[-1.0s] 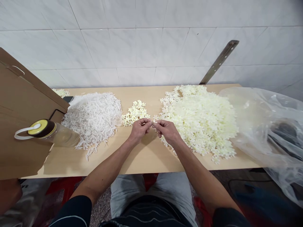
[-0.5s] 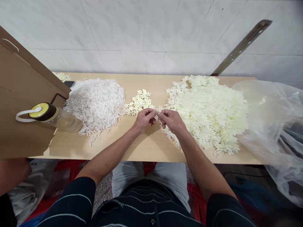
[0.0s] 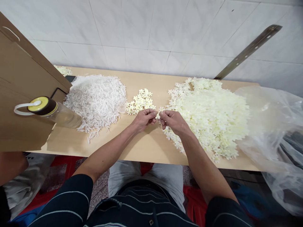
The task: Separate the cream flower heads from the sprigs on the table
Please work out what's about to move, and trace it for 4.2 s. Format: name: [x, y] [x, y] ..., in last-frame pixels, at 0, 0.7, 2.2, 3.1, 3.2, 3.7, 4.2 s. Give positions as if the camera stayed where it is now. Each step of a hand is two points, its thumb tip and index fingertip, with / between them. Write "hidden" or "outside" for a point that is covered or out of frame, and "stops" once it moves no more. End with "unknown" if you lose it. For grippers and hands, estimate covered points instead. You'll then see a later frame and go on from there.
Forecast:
cream flower sprig: [158, 116] [158, 113] [161, 115] [166, 114] [166, 115] [171, 115] [165, 117]
left hand: [160, 112]/[157, 114] [159, 109]/[158, 112] [161, 113]/[159, 114] [159, 114]/[156, 113] [160, 115]/[157, 114] [162, 116]/[159, 116] [163, 117]/[163, 117]
right hand: [159, 113]/[160, 120] [155, 112]/[160, 118] [160, 116]/[161, 117] [169, 114]/[169, 118] [170, 116]/[171, 118] [175, 115]/[175, 118] [170, 116]/[169, 120]

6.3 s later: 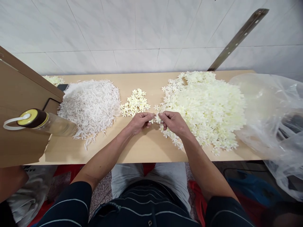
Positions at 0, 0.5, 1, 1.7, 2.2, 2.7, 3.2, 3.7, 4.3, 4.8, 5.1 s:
cream flower sprig: [157, 118] [155, 116] [155, 115] [159, 119] [161, 122] [158, 120] [159, 119] [154, 115] [162, 124] [159, 125] [161, 121]
left hand: [156, 114]/[154, 119] [155, 113]/[151, 117] [154, 113]/[150, 118] [159, 119]/[156, 121] [160, 122]/[158, 122] [157, 118]/[157, 117] [159, 120]/[156, 118] [154, 114]/[152, 116] [160, 119]/[161, 123] [158, 121]/[158, 118] [158, 119]/[159, 118]
right hand: [158, 115]/[163, 122] [154, 121]/[157, 123] [169, 116]/[169, 123] [176, 115]/[174, 117] [163, 120]/[164, 125] [180, 116]/[179, 122] [159, 121]/[157, 125] [164, 118]/[165, 123] [162, 120]/[168, 129] [157, 121]/[162, 129] [164, 122]/[167, 128]

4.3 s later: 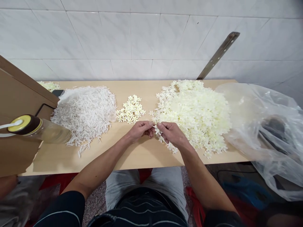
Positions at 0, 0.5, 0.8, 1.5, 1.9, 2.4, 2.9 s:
cream flower sprig: [156, 128] [153, 130] [155, 126] [153, 124] [173, 135] [165, 138] hidden
left hand: [154, 123]/[155, 128] [152, 126]/[152, 123] [152, 123]/[153, 122] [153, 125]/[151, 123] [174, 135]/[173, 134] [164, 140]/[167, 138] [143, 120]/[145, 118]
right hand: [156, 125]/[161, 133] [151, 126]/[156, 133] [158, 126]/[160, 132] [167, 130]/[167, 134] [193, 139]/[192, 142] [189, 137]/[186, 140] [180, 129]/[179, 127]

